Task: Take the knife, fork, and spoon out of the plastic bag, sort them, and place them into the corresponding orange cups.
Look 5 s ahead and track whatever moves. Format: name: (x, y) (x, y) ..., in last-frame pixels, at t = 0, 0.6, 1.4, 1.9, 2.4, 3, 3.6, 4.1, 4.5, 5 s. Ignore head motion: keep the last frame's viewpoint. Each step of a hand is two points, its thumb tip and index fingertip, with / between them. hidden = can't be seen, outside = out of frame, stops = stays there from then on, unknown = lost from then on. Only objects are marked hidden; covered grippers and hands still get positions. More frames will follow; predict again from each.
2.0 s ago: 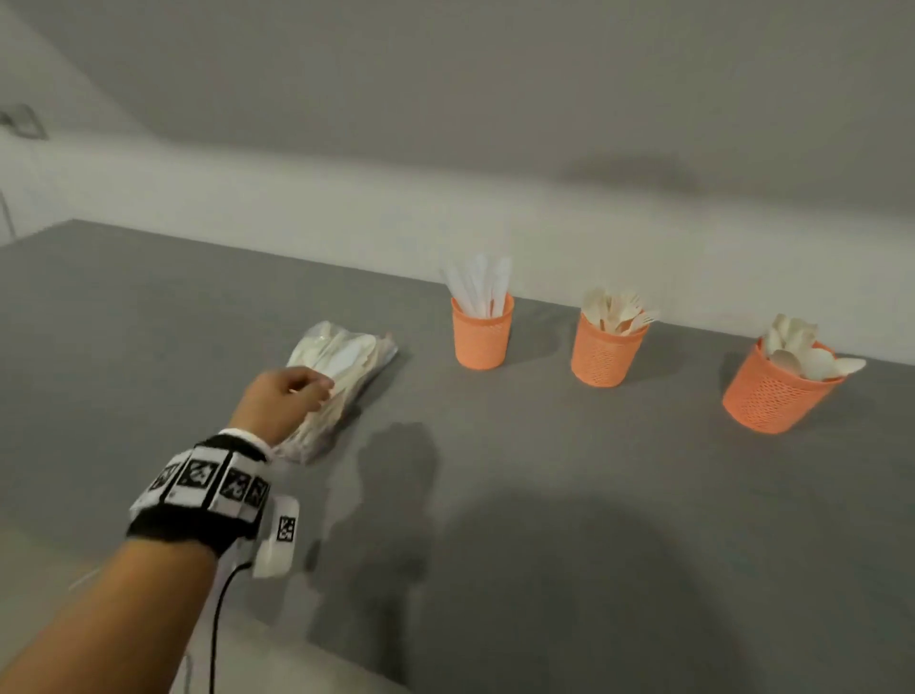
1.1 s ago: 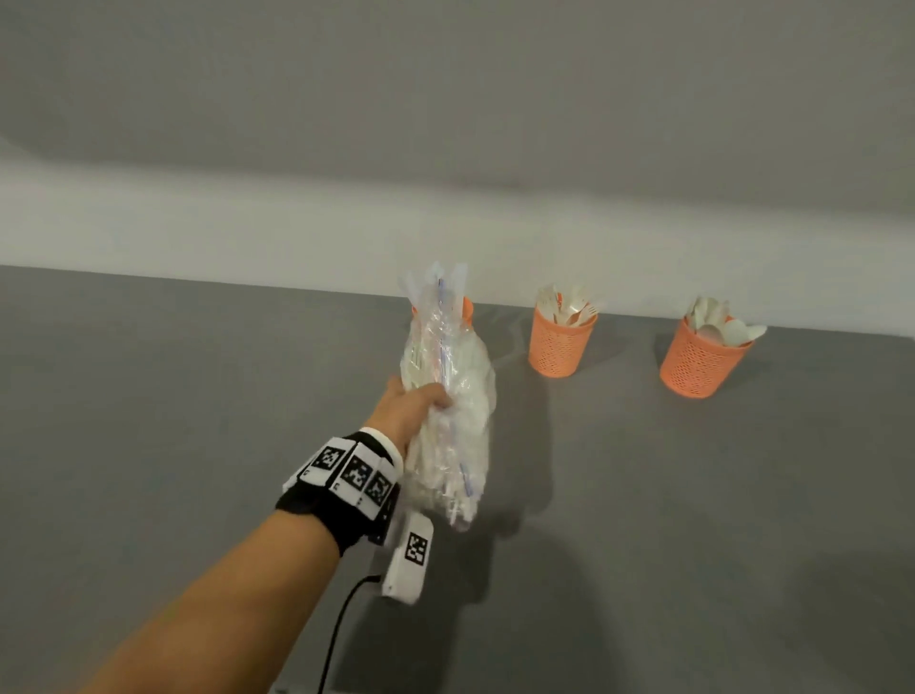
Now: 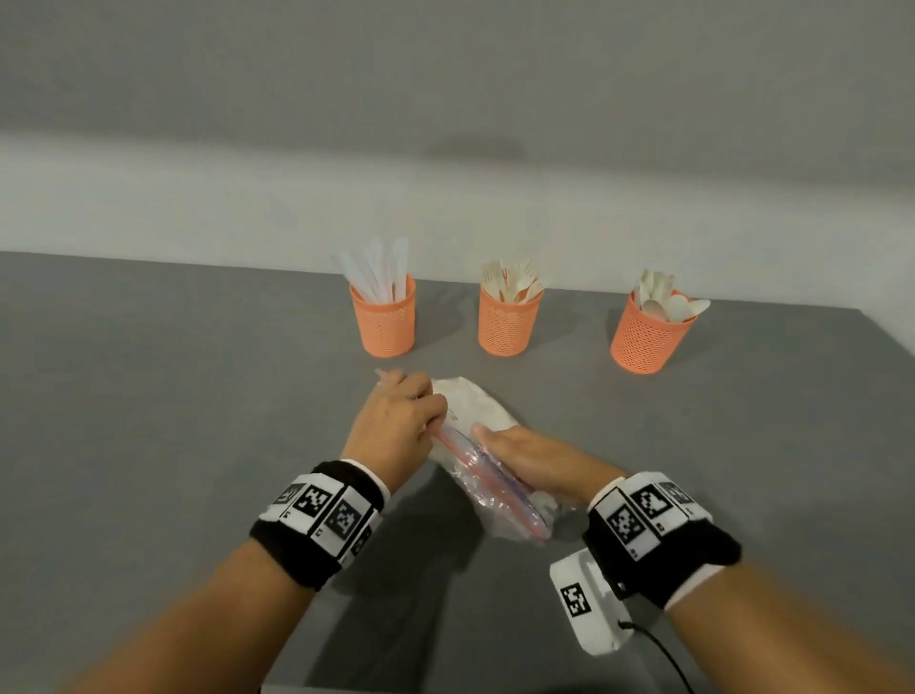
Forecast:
clear plastic zip bag: (483, 465) (501, 428) (498, 403) (509, 421) (514, 441) (497, 424) (488, 426) (500, 435) (525, 429) (524, 440)
bunch of white plastic cutlery: hidden hidden hidden hidden hidden (489, 430) (478, 429) (503, 400) (592, 346) (635, 316)
left hand: (424, 427)/(428, 435) (470, 388)/(463, 406) (421, 389)/(426, 375) (424, 396)/(436, 388) (457, 436)/(462, 402) (441, 446)/(450, 380) (428, 445)/(435, 384) (433, 420)/(455, 372) (524, 460)/(517, 386) (537, 443)/(517, 437)
right hand: (467, 423)/(457, 459) (523, 368)/(519, 363) (578, 366)/(587, 366) (574, 386)/(557, 388) (496, 430)/(482, 427) (502, 461)/(503, 417) (507, 454)/(500, 434) (519, 445)/(502, 413) (560, 361)/(557, 333) (598, 313)/(605, 298)

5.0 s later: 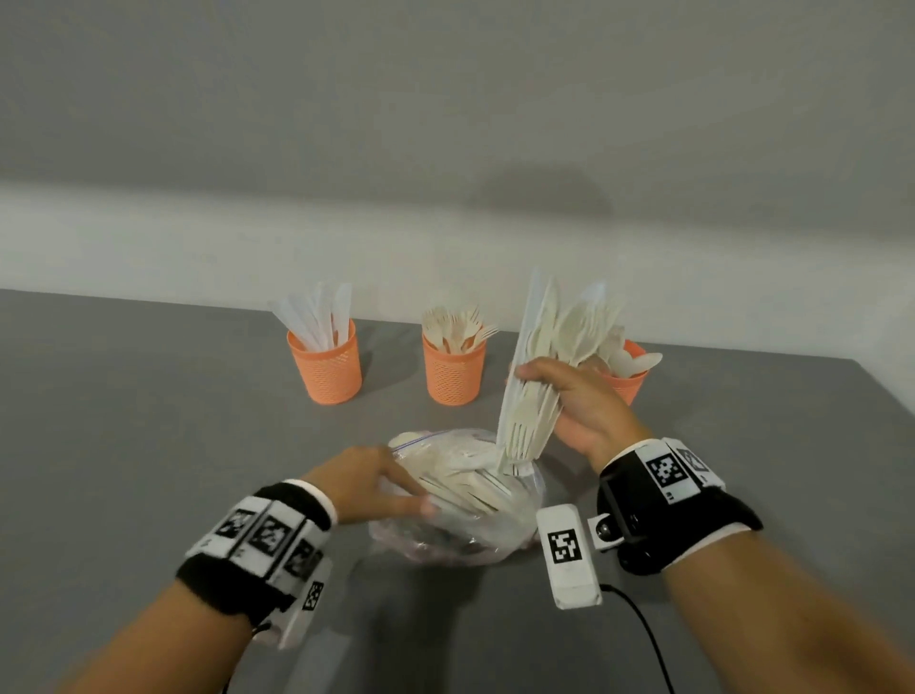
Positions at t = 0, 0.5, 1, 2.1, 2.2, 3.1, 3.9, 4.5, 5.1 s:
clear plastic zip bag: (460, 498) (365, 486) stops
bunch of white plastic cutlery: (550, 375) (376, 413) (291, 376) (295, 364) (296, 365) (275, 363) (233, 349) (187, 344) (201, 345)
pair of white plastic knives: hidden hidden hidden hidden hidden (328, 356) (279, 363) (271, 369) (322, 239)
left hand: (437, 513)/(428, 502) (395, 404)/(429, 374) (320, 349)/(334, 342) (313, 348)/(330, 339) (314, 352)/(332, 344) (307, 347)/(326, 343) (281, 335)/(283, 335) (226, 326)/(224, 328) (235, 327)/(231, 324)
right hand: (514, 370)/(518, 355) (355, 440)/(337, 403) (263, 393)/(275, 386) (300, 355)/(313, 358) (307, 353)/(311, 360) (315, 350)/(317, 359) (292, 394)/(292, 398) (299, 395)/(294, 403) (306, 259)/(305, 265)

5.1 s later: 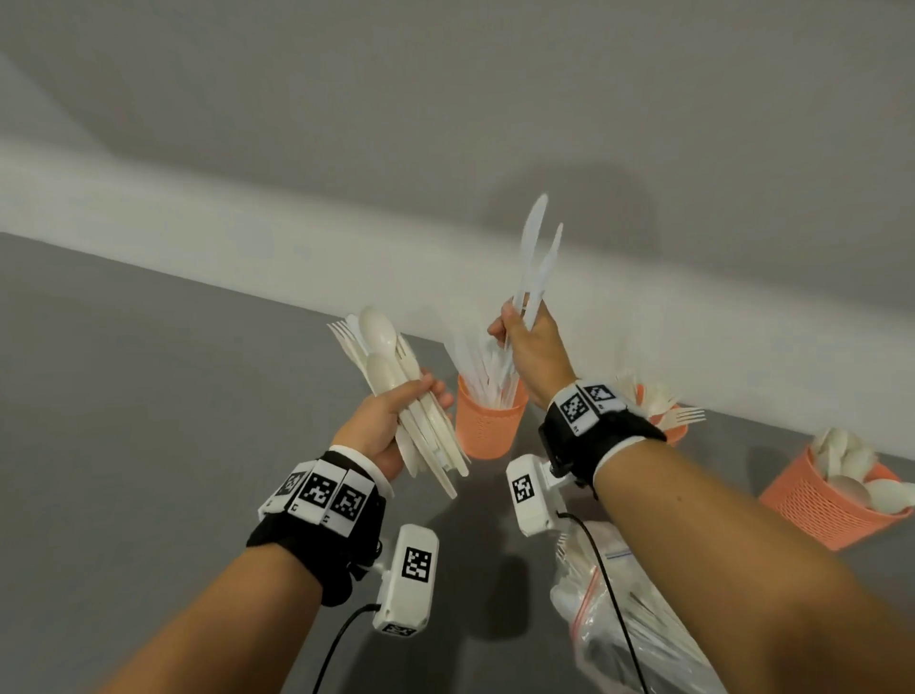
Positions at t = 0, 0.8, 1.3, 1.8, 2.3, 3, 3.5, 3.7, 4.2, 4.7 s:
bunch of white plastic cutlery: (397, 393) (443, 405) (454, 421) (452, 412) (432, 402) (433, 401) (421, 403) (428, 405) (409, 398) (395, 401)
pair of white plastic knives: hidden hidden hidden hidden hidden (486, 424) (487, 430) (476, 422) (462, 426) (542, 283)
left hand: (433, 376)/(433, 375) (473, 400)/(488, 391) (485, 406)/(503, 398) (488, 388)/(511, 390) (478, 379)/(485, 392) (473, 377)/(482, 389) (460, 380)/(459, 388) (474, 385)/(477, 392) (446, 375)/(448, 386) (426, 377)/(430, 379)
right hand: (507, 306)/(500, 311) (466, 378)/(452, 386) (478, 410)/(473, 393) (483, 394)/(485, 395) (472, 433)/(466, 406) (478, 442)/(489, 440) (518, 433)/(495, 444) (483, 416)/(488, 435) (484, 444)/(475, 445) (524, 303)/(517, 298)

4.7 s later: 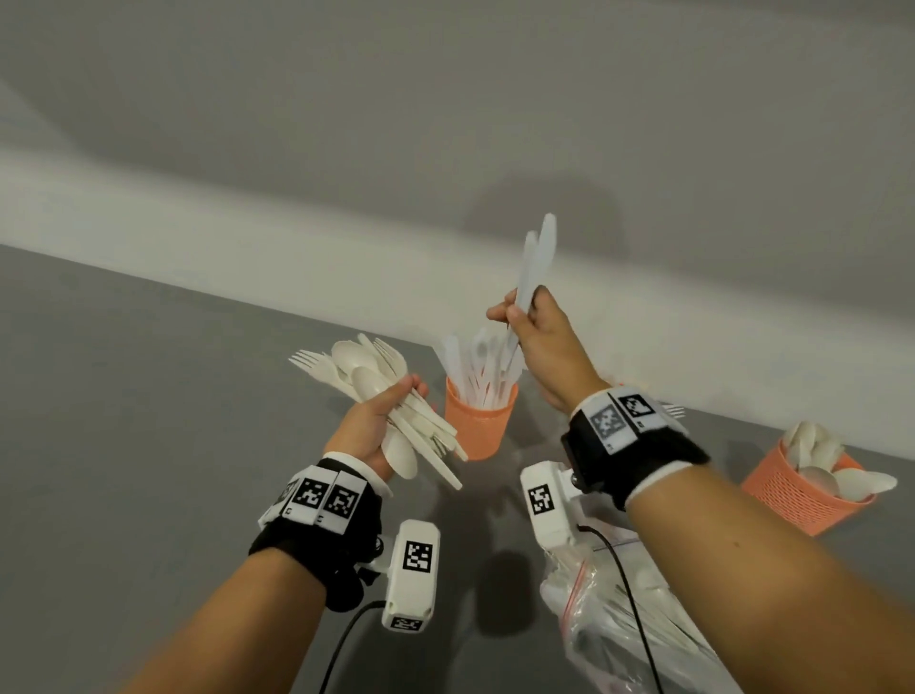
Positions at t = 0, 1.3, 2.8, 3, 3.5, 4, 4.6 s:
bunch of white plastic cutlery: (386, 403) (396, 396) (443, 413) (442, 414) (437, 411) (451, 422) (433, 415)
few white plastic forks: hidden hidden (506, 419) (534, 414) (515, 395) (476, 425) (539, 362)
left hand: (416, 379)/(420, 381) (431, 378)/(428, 382) (475, 429)/(500, 398) (479, 430)/(497, 408) (479, 415)/(496, 401) (498, 439)/(515, 424) (464, 427)/(494, 398)
right hand: (512, 306)/(504, 301) (464, 440)/(455, 430) (501, 365)/(482, 381) (505, 357)/(496, 372) (507, 361)/(504, 367) (496, 433)/(486, 437) (549, 383)/(542, 374)

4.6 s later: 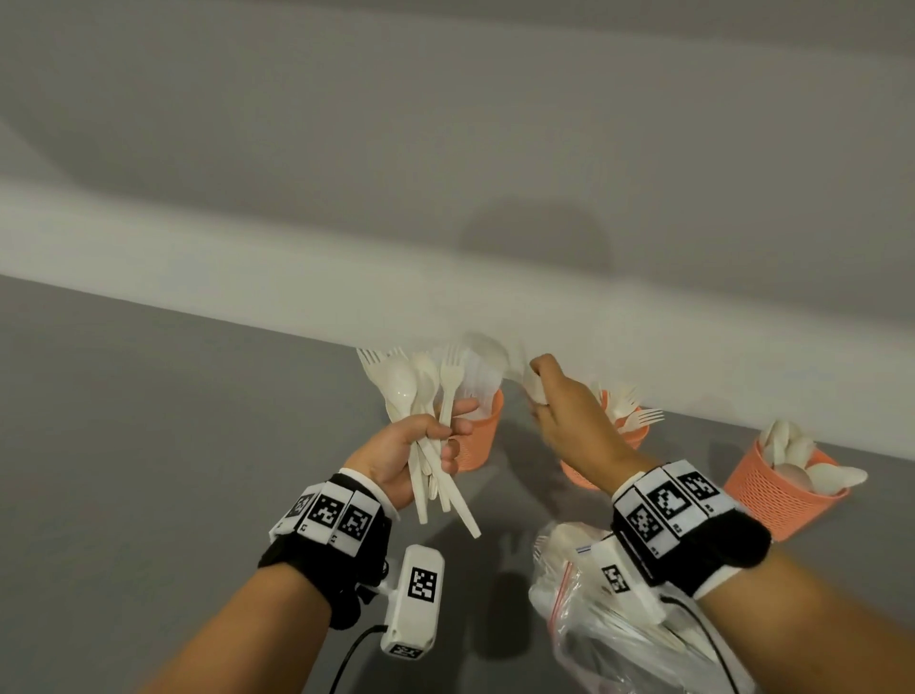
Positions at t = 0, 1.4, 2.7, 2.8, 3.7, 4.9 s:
bunch of white plastic cutlery: (419, 426) (499, 410) (535, 442) (534, 443) (546, 412) hidden
few white plastic forks: (520, 372) (661, 349) hidden hidden hidden hidden
pair of white plastic forks: hidden hidden (567, 356) (607, 325) hidden hidden
left hand: (449, 436)/(478, 408) (528, 404)/(541, 399) (568, 452)/(582, 454) (562, 447)/(571, 456) (565, 421)/(578, 397) unknown
right hand: (530, 391)/(523, 384) (647, 340)/(647, 327) (546, 336)/(540, 366) (605, 291)/(598, 312) (642, 363)/(620, 352) unknown

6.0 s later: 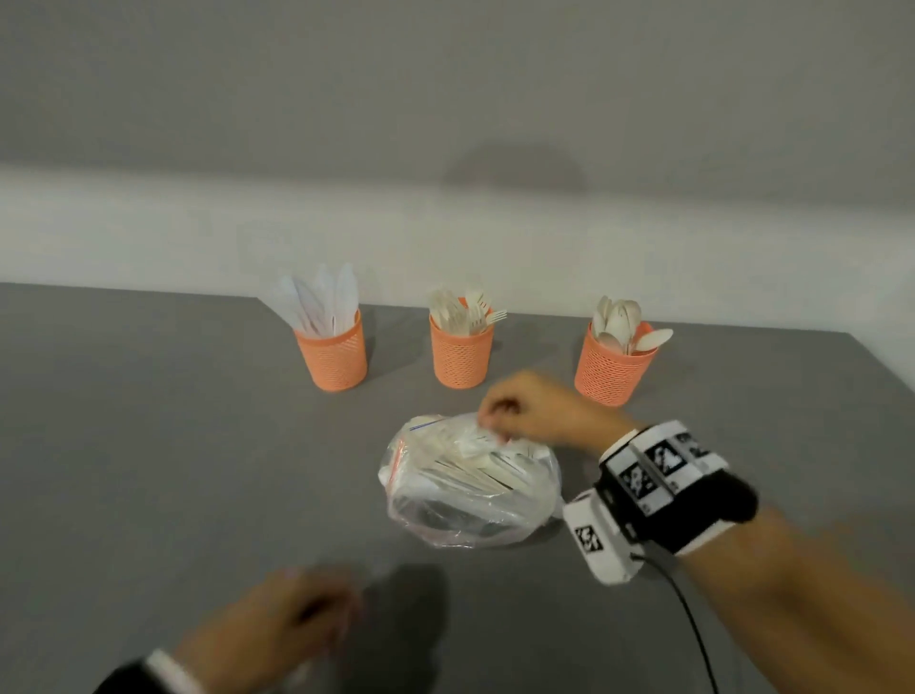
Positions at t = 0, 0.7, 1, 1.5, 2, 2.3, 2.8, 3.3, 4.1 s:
clear plastic zip bag: (472, 481) (461, 463) (441, 459) (404, 451) (392, 450) (401, 451) (401, 459) (374, 471) (374, 471)
bunch of white plastic cutlery: hidden (438, 454) (415, 461) (399, 458) (408, 420) (406, 436) (417, 401) (433, 361) (318, 353)

